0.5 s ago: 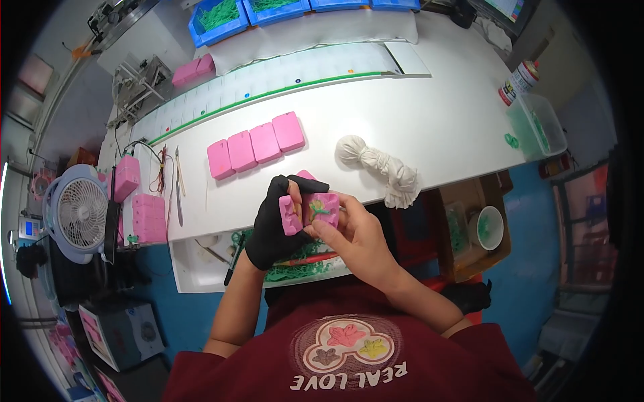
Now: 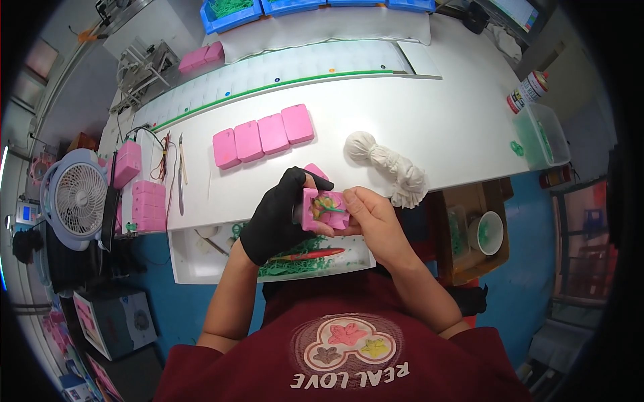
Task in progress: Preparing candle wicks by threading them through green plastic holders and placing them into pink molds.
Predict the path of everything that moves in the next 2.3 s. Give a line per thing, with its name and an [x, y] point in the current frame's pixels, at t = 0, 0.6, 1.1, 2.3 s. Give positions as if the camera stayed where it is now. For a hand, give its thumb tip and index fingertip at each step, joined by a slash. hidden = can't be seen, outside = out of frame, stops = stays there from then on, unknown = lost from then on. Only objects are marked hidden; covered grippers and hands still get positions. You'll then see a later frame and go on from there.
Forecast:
pink split rubber mold with green piece inside: [323, 210] [299, 204] [297, 204] [295, 218]
left hand: [334, 236]/[315, 191] [247, 213]/[292, 164] [245, 211]/[300, 172] [237, 227]/[320, 186]
right hand: [346, 191]/[335, 208] [342, 193]/[319, 205] [343, 192]/[316, 204] [338, 216]/[329, 211]

